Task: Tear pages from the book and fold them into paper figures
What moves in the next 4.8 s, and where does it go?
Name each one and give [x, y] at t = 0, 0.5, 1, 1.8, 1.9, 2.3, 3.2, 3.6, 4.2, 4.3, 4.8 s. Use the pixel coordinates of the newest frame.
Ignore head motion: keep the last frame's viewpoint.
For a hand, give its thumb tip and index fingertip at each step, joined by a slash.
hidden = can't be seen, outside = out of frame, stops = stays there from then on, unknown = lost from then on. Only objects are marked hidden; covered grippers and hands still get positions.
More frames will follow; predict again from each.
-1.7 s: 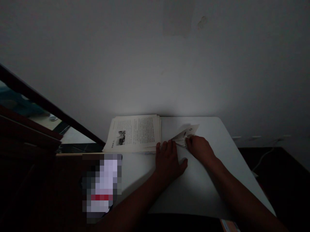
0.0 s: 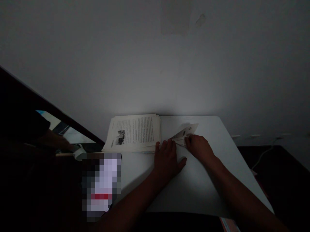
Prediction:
folded printed book page: [181, 137] [180, 137] [181, 138] [183, 140] [183, 141] [184, 141] [185, 142] [185, 143] [185, 146] stops
right hand: [186, 138]/[188, 143] [185, 139]/[188, 143] [180, 143]/[188, 143] [190, 150]/[196, 151] [191, 150]/[197, 152] [194, 152]/[198, 153] [191, 134]/[192, 131] [191, 136]/[192, 132] [194, 135]/[194, 131] [195, 135]/[194, 130] [193, 137]/[192, 135]

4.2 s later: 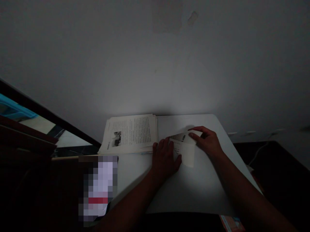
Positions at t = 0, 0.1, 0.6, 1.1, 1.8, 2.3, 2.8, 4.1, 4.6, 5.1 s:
folded printed book page: [182, 145] [182, 146] [181, 147] [180, 147] [177, 148] [178, 149] [180, 150] [180, 157] stops
left hand: [179, 156]/[174, 143] [178, 156]/[174, 143] [175, 155]/[173, 142] [171, 153]/[177, 145] [170, 149]/[175, 147] [177, 150]/[176, 146] [178, 152]/[177, 145] [177, 143]/[178, 143] [176, 142]/[177, 141] [175, 140]/[175, 139]
right hand: [190, 134]/[191, 130] [192, 134]/[190, 129] [190, 136]/[189, 134] [191, 140]/[191, 135] [188, 149]/[181, 146] [180, 149]/[178, 142] [178, 139]/[177, 135] [181, 141]/[180, 140] [182, 141]/[180, 141] [183, 142]/[180, 143]

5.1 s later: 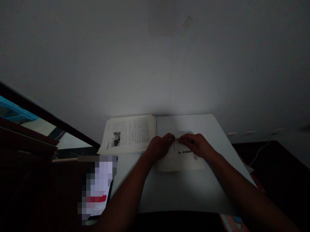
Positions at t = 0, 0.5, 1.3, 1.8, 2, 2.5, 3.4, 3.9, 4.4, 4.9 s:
left hand: [173, 140]/[173, 139] [172, 141]/[169, 143] [183, 168]/[180, 152] [180, 167]/[179, 153] [179, 168]/[178, 153] [174, 161]/[173, 158] [175, 153]/[172, 153] [169, 152]/[165, 148] [169, 157]/[168, 154] [179, 165]/[179, 162]
right hand: [181, 141]/[178, 142] [182, 141]/[181, 141] [183, 140]/[183, 136] [189, 166]/[184, 154] [189, 165]/[185, 156] [191, 161]/[186, 159] [180, 154]/[183, 153] stops

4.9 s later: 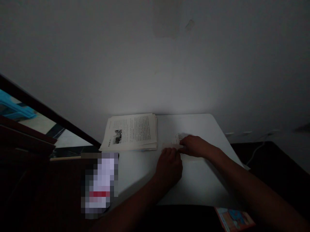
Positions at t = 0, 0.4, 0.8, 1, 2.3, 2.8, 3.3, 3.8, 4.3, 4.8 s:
folded printed book page: [179, 148] [179, 148] [180, 147] [181, 148] [180, 151] [179, 148] [179, 146] [181, 141] [179, 150] [177, 148]
left hand: [179, 161]/[179, 159] [179, 161]/[179, 156] [179, 161]/[179, 157] [178, 161]/[179, 158] [184, 165]/[179, 153] [172, 154]/[177, 146] [171, 153]/[176, 143] [164, 151]/[160, 136] [172, 159]/[176, 151] [172, 156]/[172, 156]
right hand: [179, 150]/[182, 149] [181, 151]/[184, 148] [188, 151]/[190, 148] [195, 151]/[197, 150] [181, 138]/[182, 137] [186, 135]/[182, 133] [189, 135]/[187, 132] [189, 127]/[187, 125] [181, 141]/[176, 136] [187, 156]/[182, 155]

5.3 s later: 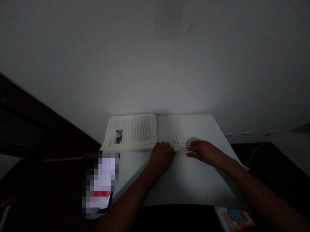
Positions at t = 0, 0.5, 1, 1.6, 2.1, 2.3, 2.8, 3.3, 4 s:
left hand: [173, 153]/[172, 155] [174, 154]/[172, 155] [175, 151]/[171, 152] [177, 152]/[172, 148] [175, 152]/[170, 144] [172, 152]/[167, 143] [168, 154]/[162, 143] [166, 153]/[161, 148] [177, 151]/[170, 144]
right hand: [188, 155]/[189, 156] [191, 156]/[192, 156] [182, 152]/[183, 152] [180, 152]/[182, 150] [181, 152]/[182, 149] [181, 152]/[181, 149] [181, 152]/[183, 149] [181, 152]/[183, 150] [181, 152]/[179, 147]

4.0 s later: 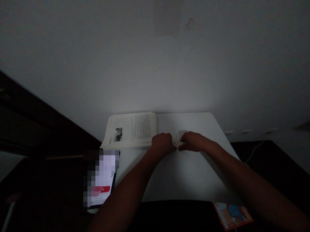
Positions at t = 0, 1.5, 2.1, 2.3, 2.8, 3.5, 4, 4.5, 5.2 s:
left hand: [176, 148]/[169, 141] [158, 150]/[156, 144] [176, 156]/[177, 155] [175, 158]/[177, 156] [174, 159]/[177, 156] [178, 161]/[180, 152] [177, 163]/[179, 149] [179, 157]/[178, 143] [177, 146]/[177, 135]
right hand: [180, 150]/[178, 145] [180, 150]/[179, 145] [180, 149]/[182, 143] [185, 149]/[185, 142] [195, 149]/[196, 143] [197, 150]/[192, 146] [187, 157]/[184, 149] [185, 155]/[182, 143] [183, 148]/[180, 136]

